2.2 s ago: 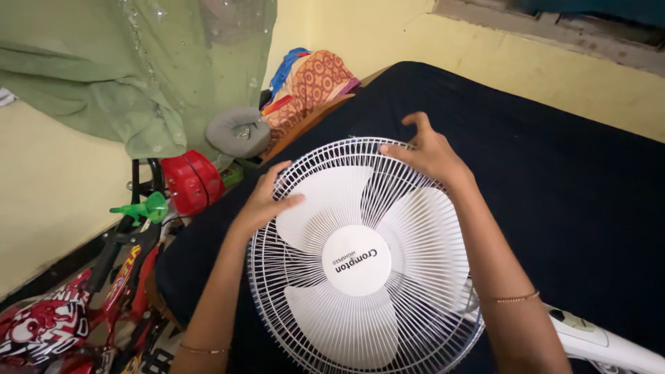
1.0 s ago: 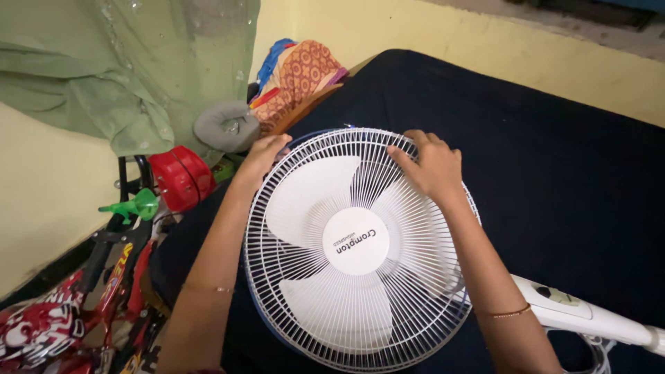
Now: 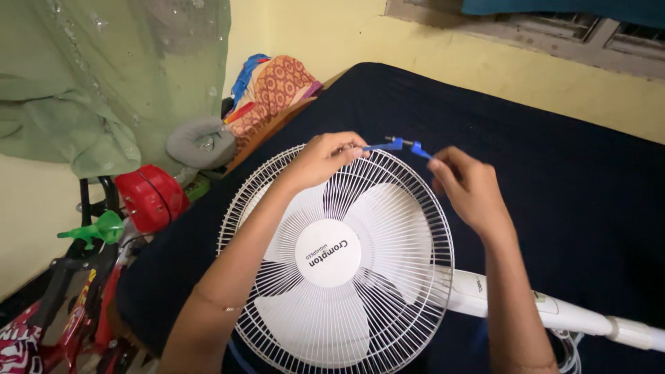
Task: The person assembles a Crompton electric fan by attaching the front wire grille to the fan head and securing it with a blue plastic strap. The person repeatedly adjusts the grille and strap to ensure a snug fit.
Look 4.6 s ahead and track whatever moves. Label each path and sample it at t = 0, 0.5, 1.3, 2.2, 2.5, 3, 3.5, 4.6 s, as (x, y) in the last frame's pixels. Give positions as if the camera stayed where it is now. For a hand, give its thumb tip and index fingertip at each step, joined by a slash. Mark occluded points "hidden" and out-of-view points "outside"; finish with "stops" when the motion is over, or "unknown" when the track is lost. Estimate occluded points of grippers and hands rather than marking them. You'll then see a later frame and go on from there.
blue plastic ring strap with screw clasp: (405, 145) (343, 172) (449, 222) outside (652, 267) (429, 198) (384, 226) (362, 241)
left hand: (361, 152)/(365, 149) (319, 202)/(327, 188) (418, 250)/(413, 202) (526, 289)/(513, 215) (532, 314)/(528, 263) (359, 210)/(362, 196) (378, 241)/(379, 227) (372, 257)/(364, 240)
right hand: (431, 162)/(434, 163) (479, 232)/(472, 219) (493, 282)/(463, 292) outside (580, 255)/(575, 262) (480, 222)/(491, 211) (406, 235)/(405, 225) (383, 242)/(382, 238)

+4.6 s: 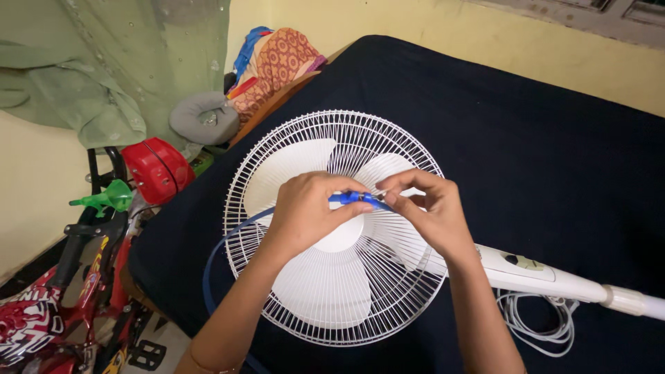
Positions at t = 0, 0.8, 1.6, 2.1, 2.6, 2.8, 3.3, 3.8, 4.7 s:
blue plastic ring strap with screw clasp: (361, 197) (376, 171) (369, 127) (367, 135) (376, 134) (370, 137) (374, 142) (361, 109) (359, 107)
left hand: (370, 209)/(363, 195) (372, 185)/(364, 168) (300, 130)/(302, 120) (297, 131)/(301, 119) (303, 146)/(304, 131) (293, 143)/(294, 129) (247, 155)/(253, 148) (255, 134)/(253, 131) (262, 134)/(268, 138)
right hand: (381, 196)/(381, 193) (393, 171)/(387, 165) (394, 128)/(389, 132) (418, 145)/(413, 144) (425, 154)/(419, 150) (429, 157)/(424, 150) (456, 169)/(451, 168) (438, 152)/(437, 146) (424, 142)/(416, 156)

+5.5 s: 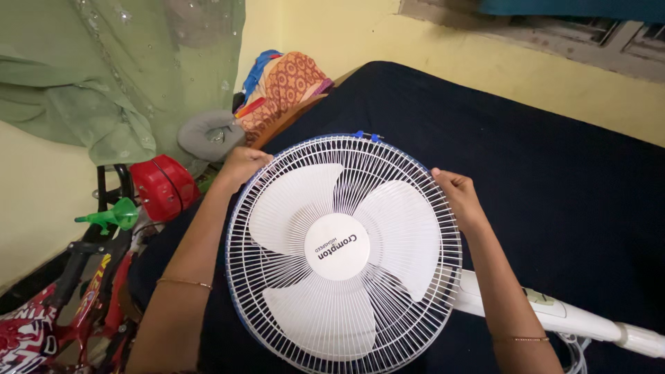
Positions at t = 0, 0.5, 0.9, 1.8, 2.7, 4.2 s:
blue plastic ring strap with screw clasp: (367, 135) (365, 136) (368, 135) (369, 132) (353, 158) (376, 158)
left hand: (271, 159)/(271, 163) (266, 160)/(272, 165) (266, 162)/(270, 164) (258, 165)/(265, 166) (228, 215)/(233, 206) (231, 215)/(235, 206)
right hand: (433, 171)/(425, 188) (431, 173)/(422, 180) (436, 179)/(428, 185) (450, 192)/(439, 190) (436, 238)/(428, 244) (464, 231)/(453, 231)

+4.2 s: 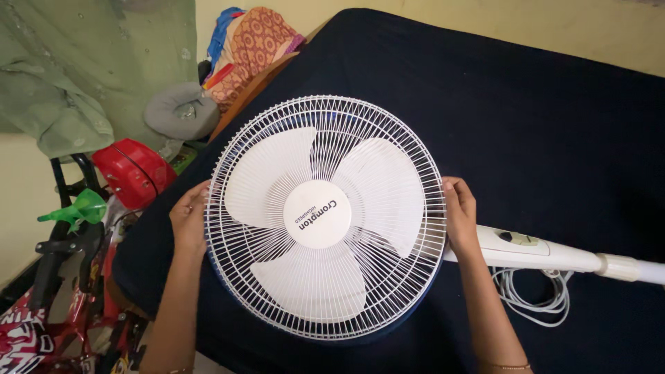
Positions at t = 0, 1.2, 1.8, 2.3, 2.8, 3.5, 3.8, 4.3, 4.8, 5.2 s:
blue plastic ring strap with screw clasp: (351, 115) (349, 107) (343, 101) (350, 90) (345, 94) (342, 92) (342, 95) (341, 90) stops
left hand: (206, 191)/(209, 182) (206, 183)/(203, 168) (264, 99)/(263, 121) (301, 92)/(290, 106) (292, 93)/(277, 114) (279, 100)/(282, 107) (280, 102)/(279, 112) (278, 93)/(269, 108) stops
right hand: (447, 183)/(436, 184) (439, 165)/(433, 168) (417, 122)/(406, 128) (398, 110)/(389, 109) (399, 115)/(389, 111) (397, 107)/(394, 114) (395, 109)/(390, 121) (398, 105)/(397, 110) stops

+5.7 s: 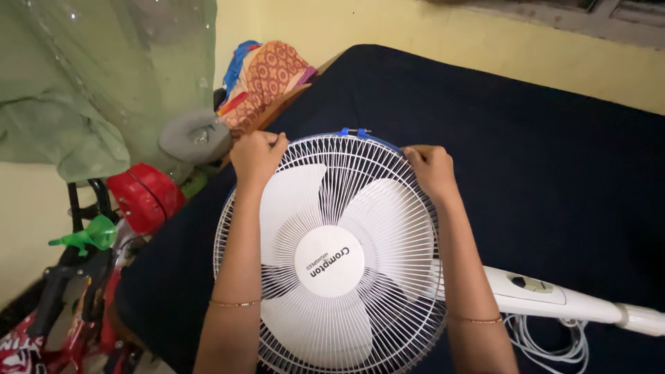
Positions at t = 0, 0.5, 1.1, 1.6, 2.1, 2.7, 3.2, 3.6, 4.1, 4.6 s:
blue plastic ring strap with screw clasp: (353, 132) (356, 134) (349, 153) (348, 142) (348, 141) (349, 156) (353, 110) (356, 126) (346, 127) (362, 143)
white Crompton front wire grille: (329, 261) (322, 270) (324, 272) (325, 272) (323, 272) (325, 281) (332, 242) (333, 240) (318, 240) (338, 249)
left hand: (284, 134)/(280, 143) (285, 135)/(278, 149) (302, 155)/(289, 156) (293, 151)/(281, 154) (291, 153)/(267, 162) (243, 175)/(236, 196) (232, 143)/(225, 154) (244, 151)/(231, 159) (239, 151)/(231, 156) (251, 164)/(239, 181)
right hand: (408, 150)/(404, 150) (405, 151)/(398, 144) (390, 163)/(396, 165) (393, 160)/(395, 160) (387, 155)/(402, 161) (387, 172)/(412, 180) (398, 124)/(423, 139) (395, 139)/(420, 149) (385, 140)/(407, 156) (400, 150)/(419, 164)

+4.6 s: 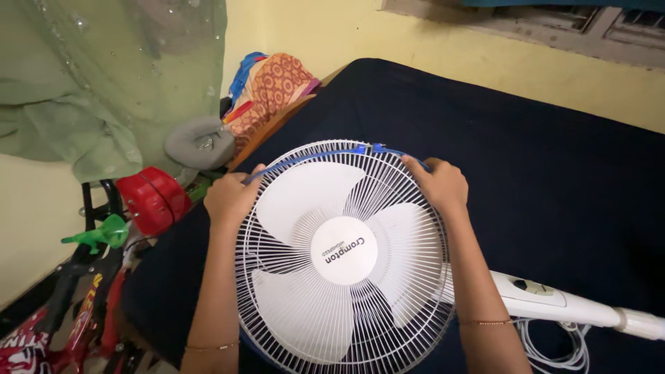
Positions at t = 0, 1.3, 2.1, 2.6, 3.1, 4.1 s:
left hand: (263, 167)/(250, 183) (247, 175)/(241, 181) (258, 164)/(254, 181) (227, 205)/(232, 206) (217, 283)/(225, 283) (227, 311)/(231, 305)
right hand: (405, 156)/(424, 170) (422, 169)/(425, 173) (410, 160)/(406, 174) (448, 205)/(440, 210) (458, 304)/(448, 303) (424, 353)/(426, 343)

